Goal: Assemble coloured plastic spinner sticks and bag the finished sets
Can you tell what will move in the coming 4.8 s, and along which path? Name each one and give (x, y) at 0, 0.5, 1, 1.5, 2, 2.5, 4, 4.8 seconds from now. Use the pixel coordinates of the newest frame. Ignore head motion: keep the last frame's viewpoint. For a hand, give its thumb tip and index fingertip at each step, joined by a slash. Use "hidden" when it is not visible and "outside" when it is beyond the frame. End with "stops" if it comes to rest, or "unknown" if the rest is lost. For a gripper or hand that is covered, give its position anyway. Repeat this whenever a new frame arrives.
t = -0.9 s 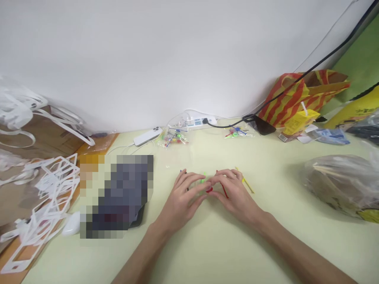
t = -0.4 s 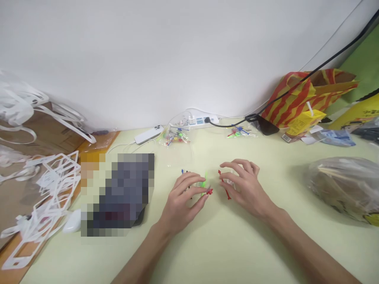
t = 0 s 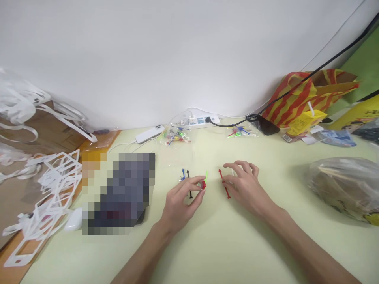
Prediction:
red arrow spinner stick: (224, 184) (221, 185) (214, 190) (215, 195) (216, 201) (216, 183) (204, 174) (204, 174)
small red spinner base: (203, 185) (204, 185) (209, 190) (211, 195) (212, 200) (214, 182) hidden hidden
small white spinner base: hidden hidden hidden hidden (231, 179) (231, 179) (218, 195) (217, 191)
left hand: (201, 193)/(203, 193) (202, 190)/(207, 182) (208, 196)/(211, 188) (210, 200)/(213, 193) (212, 204)/(215, 198) (213, 186)/(216, 183) (217, 197)/(224, 190) (217, 194)/(219, 190)
right hand: (228, 181)/(225, 186) (225, 181)/(220, 185) (213, 191)/(213, 190) (214, 195)/(214, 196) (213, 197)/(216, 201) (250, 161)/(253, 169) (219, 200)/(221, 187) (236, 182)/(237, 186)

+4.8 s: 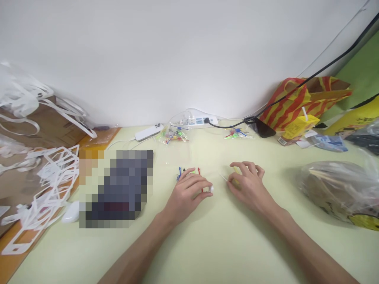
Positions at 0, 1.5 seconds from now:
white arrow spinner stick: (229, 182) (223, 194)
left hand: (211, 192)/(213, 188) (216, 200)/(218, 193)
right hand: (230, 181)/(232, 185) (218, 193)/(221, 199)

